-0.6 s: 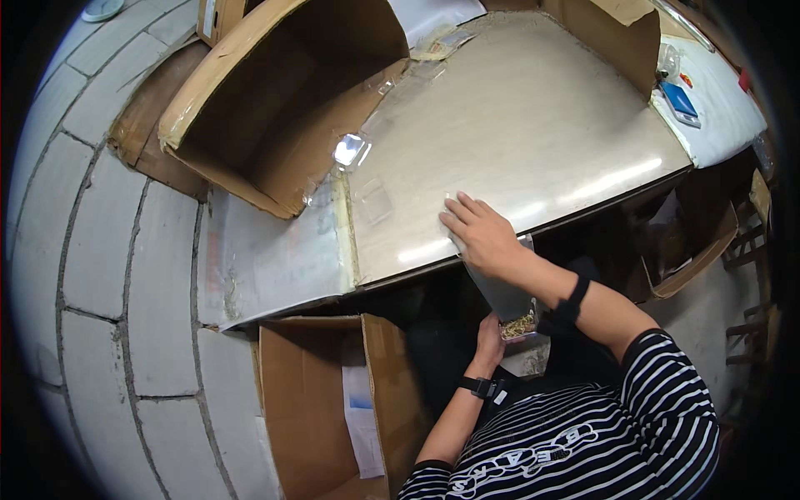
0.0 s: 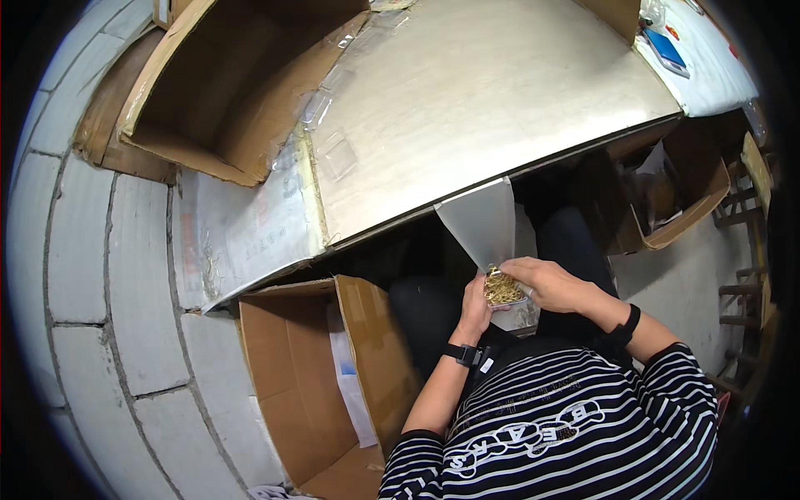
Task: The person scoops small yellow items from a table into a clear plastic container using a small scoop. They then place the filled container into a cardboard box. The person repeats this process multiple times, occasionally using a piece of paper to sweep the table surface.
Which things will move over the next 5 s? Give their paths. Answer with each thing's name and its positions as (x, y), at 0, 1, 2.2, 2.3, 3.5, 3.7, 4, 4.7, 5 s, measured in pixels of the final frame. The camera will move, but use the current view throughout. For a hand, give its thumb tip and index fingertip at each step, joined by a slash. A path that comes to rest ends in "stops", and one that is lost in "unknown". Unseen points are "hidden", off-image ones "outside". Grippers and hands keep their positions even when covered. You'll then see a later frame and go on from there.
clear plastic container of gold clips: (504, 287) (489, 289) (497, 272) (503, 272) (477, 286) (466, 283) (402, 283) (363, 323) (409, 318)
left hand: (482, 270)/(501, 270) (471, 267)/(494, 261) (486, 268)/(488, 253) (482, 273)/(490, 249) (455, 270)/(471, 259) (441, 271)/(460, 260) (359, 277)/(384, 267) (353, 335)/(354, 331) (401, 321)/(402, 319)
right hand: (528, 285)/(504, 269) (518, 295)/(492, 276) (537, 251)/(528, 233) (528, 248)/(520, 240) (501, 295)/(477, 268) (496, 294)/(472, 270) (492, 250)/(472, 230) (525, 147)/(513, 127) (524, 147)/(510, 124)

